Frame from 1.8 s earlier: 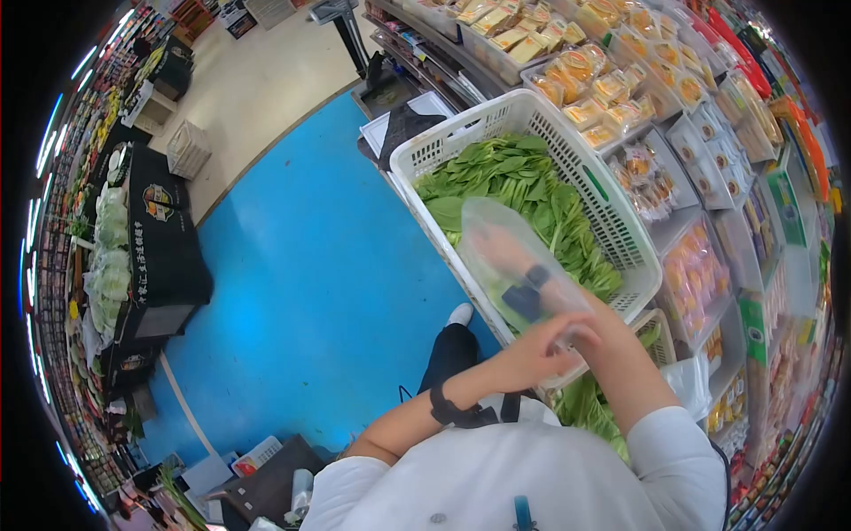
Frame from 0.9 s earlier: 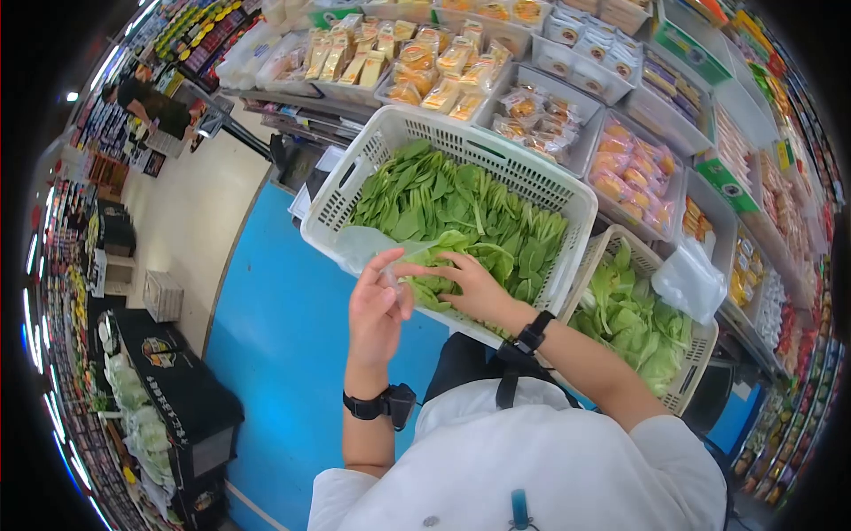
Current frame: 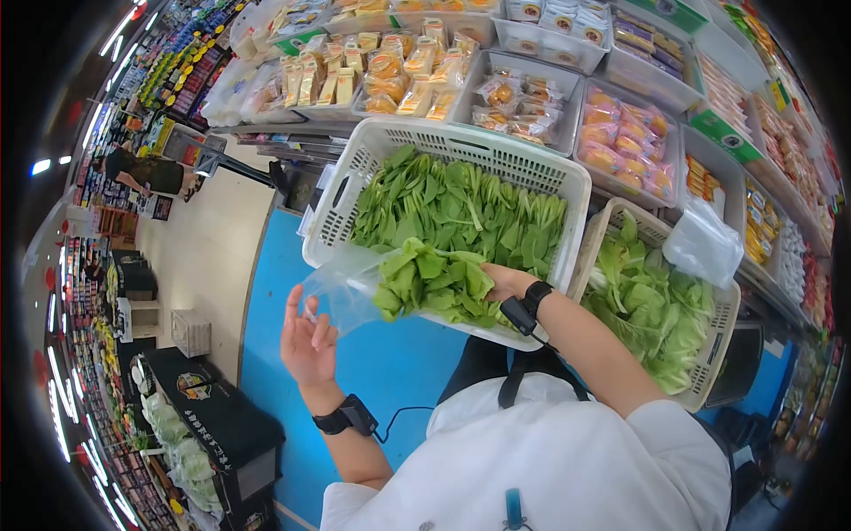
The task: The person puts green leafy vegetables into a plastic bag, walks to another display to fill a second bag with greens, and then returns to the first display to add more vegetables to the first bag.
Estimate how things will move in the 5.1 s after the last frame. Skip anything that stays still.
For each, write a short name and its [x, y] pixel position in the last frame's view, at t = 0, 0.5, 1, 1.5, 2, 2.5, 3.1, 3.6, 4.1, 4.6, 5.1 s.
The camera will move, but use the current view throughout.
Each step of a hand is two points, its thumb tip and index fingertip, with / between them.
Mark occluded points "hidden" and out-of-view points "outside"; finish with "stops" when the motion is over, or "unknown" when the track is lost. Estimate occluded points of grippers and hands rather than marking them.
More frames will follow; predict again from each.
clear plastic bag of leafy greens: [395, 281] [389, 279] [430, 274] [519, 285] [535, 312] [516, 307] [581, 292] [571, 296] [586, 307] [606, 299] [600, 300]
left hand: [289, 319]/[297, 285] [276, 314]/[286, 285] [305, 306]/[319, 273] [385, 312]/[413, 268] [381, 321]/[405, 276] [382, 327]/[400, 280] [482, 324]/[504, 275] [484, 284]/[506, 241] [531, 303]/[545, 273] [585, 303]/[579, 281] [574, 317]/[568, 294]
right hand: [467, 276]/[457, 275] [459, 274]/[449, 269] [531, 238]/[518, 233] [592, 257]/[582, 249] [640, 287]/[621, 260] [606, 266]/[592, 249] [657, 277]/[646, 260] [576, 295]/[571, 280] [680, 363]/[681, 359] [693, 350]/[685, 356] [694, 347]/[687, 353]

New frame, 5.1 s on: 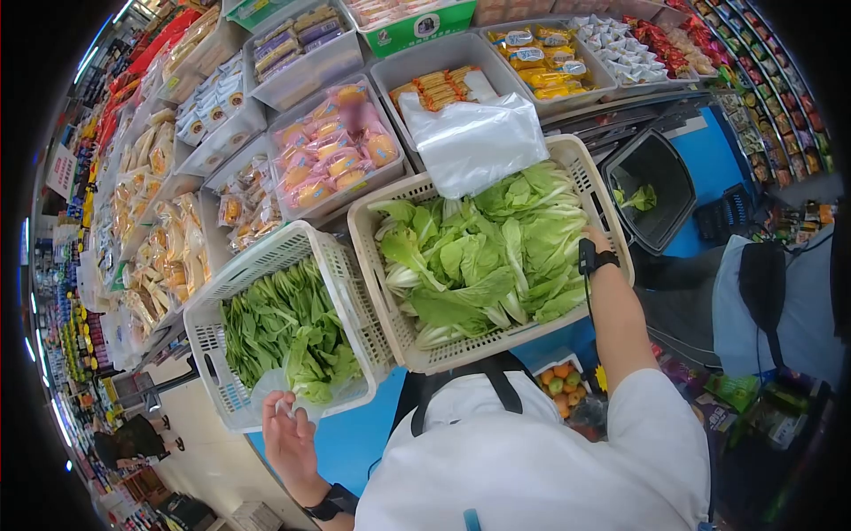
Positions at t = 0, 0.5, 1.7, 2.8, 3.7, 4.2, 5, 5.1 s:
clear plastic bag of leafy greens: [314, 368] [314, 371] [252, 418] [239, 461] [261, 413] [260, 407] [250, 436] [251, 438]
large broad-leafed bok choy: [558, 265] [572, 261] [446, 268] [300, 425] [310, 415] [294, 428] [283, 416] [292, 412]
left hand: [272, 417]/[278, 391] [264, 417]/[266, 390] [247, 439]/[236, 417] [269, 459]/[244, 437] [291, 438]/[275, 424] [294, 428]/[283, 416] [285, 444]/[264, 422] [282, 446]/[263, 424]
right hand: [581, 226]/[581, 235] [598, 231]/[598, 229] [519, 173]/[488, 178] [254, 414]/[263, 418] [274, 391]/[280, 392] [293, 405]/[288, 393] [274, 404]/[271, 395] [288, 399]/[281, 390]

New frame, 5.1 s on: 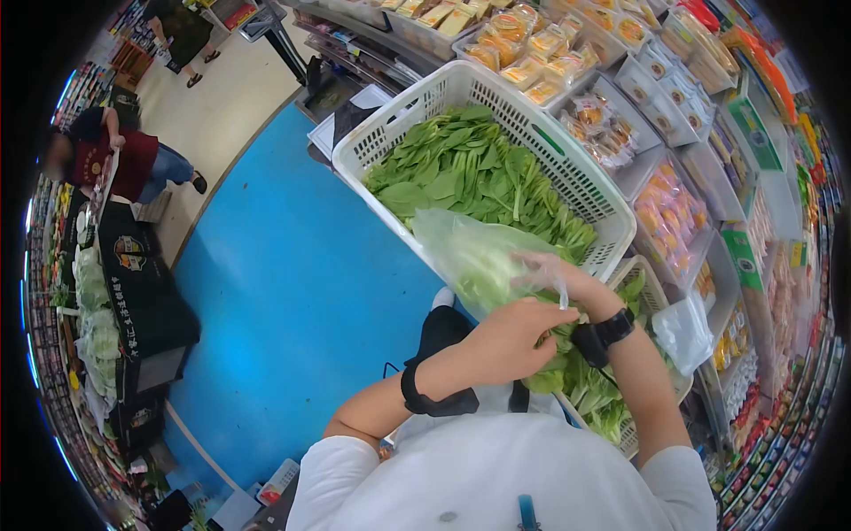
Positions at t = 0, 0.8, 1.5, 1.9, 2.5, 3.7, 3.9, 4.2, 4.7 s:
clear plastic bag of leafy greens: [487, 265] [474, 267] [486, 245] [538, 258] [530, 253] [581, 285] [588, 297] [592, 309] [591, 315]
large broad-leafed bok choy: [508, 292] [486, 277] [481, 242] [547, 261] [534, 258] hidden hidden hidden hidden
left hand: [550, 340]/[581, 313] [568, 353]/[583, 319] [553, 288]/[567, 265] [541, 241]/[556, 228] [445, 204]/[462, 188] [521, 243]/[516, 217] [557, 264]/[553, 240] [584, 295]/[575, 267] [587, 326]/[573, 297]
right hand: [526, 284]/[507, 259] [522, 271]/[507, 240] [553, 272]/[542, 254] [557, 274]/[565, 251] [575, 271]/[569, 252] [630, 354]/[633, 344] [626, 409]/[631, 406] [642, 419]/[640, 418] [640, 391]/[640, 395]

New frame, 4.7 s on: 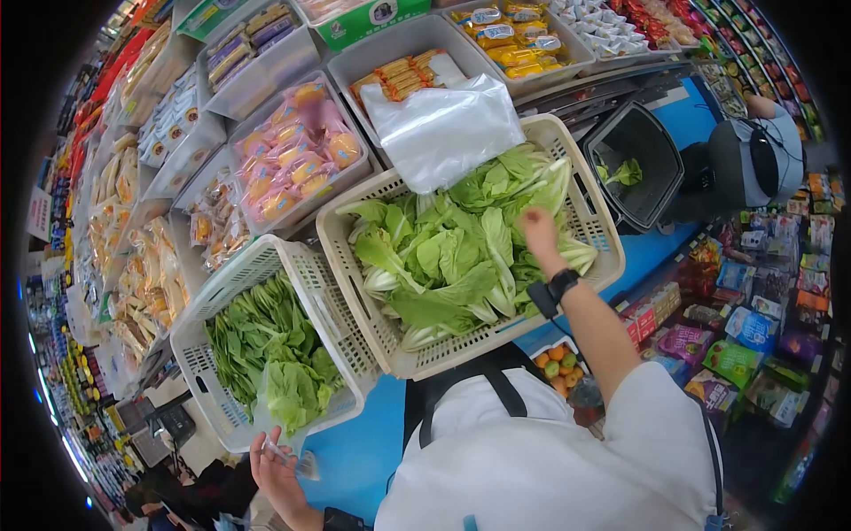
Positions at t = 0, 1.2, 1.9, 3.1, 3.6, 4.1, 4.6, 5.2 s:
clear plastic bag of leafy greens: [295, 392] [279, 405] [251, 441] [216, 464] [230, 466] [224, 467] [219, 450] [220, 429]
slender pale-stemmed bok choy: [547, 236] [547, 258] [410, 253] [270, 416] [253, 446] [261, 435] hidden hidden
left hand: [261, 454]/[259, 432] [255, 467]/[255, 443] [240, 487]/[240, 464] [236, 474]/[232, 462] [243, 478]/[234, 461] [237, 482]/[231, 469] [206, 486]/[203, 470] [203, 492]/[205, 477]
right hand: [521, 217]/[532, 212] [571, 264]/[552, 244] [431, 265]/[401, 230] [251, 424]/[270, 417] [240, 449]/[256, 448] [253, 439]/[254, 426] [236, 443]/[245, 436] [251, 376]/[261, 363]

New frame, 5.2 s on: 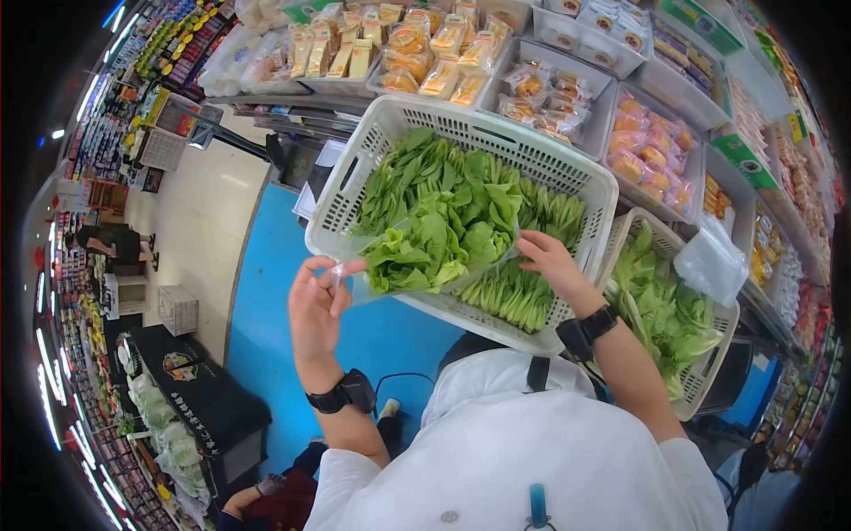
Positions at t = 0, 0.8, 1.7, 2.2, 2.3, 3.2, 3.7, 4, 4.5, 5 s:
clear plastic bag of leafy greens: [432, 243] [479, 250] [524, 300] [586, 291] [595, 295] [568, 299] [565, 299] [562, 299] [557, 296] [565, 297]
small white-stemmed bok choy: hidden hidden hidden hidden hidden [673, 346] [652, 326] [617, 316] [615, 323] [615, 323]
left hand: [307, 278]/[329, 263] [364, 283]/[374, 271] [432, 299]/[439, 289] [504, 251]/[511, 237] [523, 261]/[528, 245] [490, 308]/[485, 286] [488, 312]/[480, 287] [485, 316]/[476, 289] [473, 307]/[468, 283] [490, 295]/[484, 271]
right hand: [521, 242]/[516, 238] [566, 255]/[567, 246] [605, 351]/[597, 332] [647, 347]/[656, 337] [640, 344]/[649, 332] [680, 316]/[680, 308] [688, 305]/[678, 297] [619, 302]/[614, 294] [671, 315]/[676, 308] [631, 381]/[624, 375]

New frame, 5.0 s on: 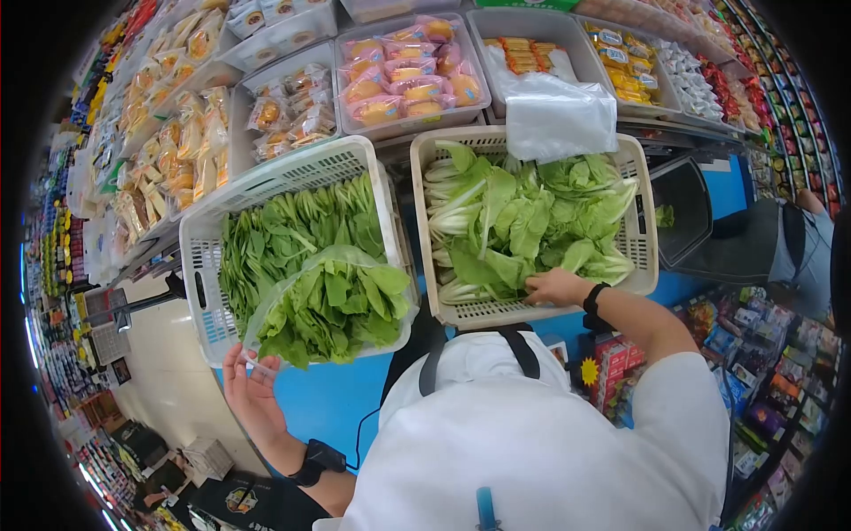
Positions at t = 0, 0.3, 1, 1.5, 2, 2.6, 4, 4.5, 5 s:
clear plastic bag of leafy greens: [331, 308] [335, 307] [318, 317] [259, 344] [261, 345] [254, 364] [233, 366] [250, 367] [285, 342]
thick white-stemmed bok choy: [525, 265] [523, 259] [535, 263] [327, 356] [309, 353] [325, 352] [317, 340] [279, 367] [312, 339]
left hand: [238, 365]/[237, 345] [239, 371]/[238, 348] [239, 371]/[237, 348] [327, 354]/[286, 304] [313, 339]/[299, 313] [228, 384]/[234, 351] [239, 378]/[236, 354] [244, 383]/[242, 357] [245, 382]/[243, 355]
right hand: [541, 299]/[529, 299] [535, 297]/[531, 291] [551, 179]/[529, 189] [262, 309]/[268, 303] [317, 385]/[290, 316] [331, 361]/[302, 318] [271, 311]/[273, 318] [262, 362]/[271, 335] [276, 329]/[276, 294]

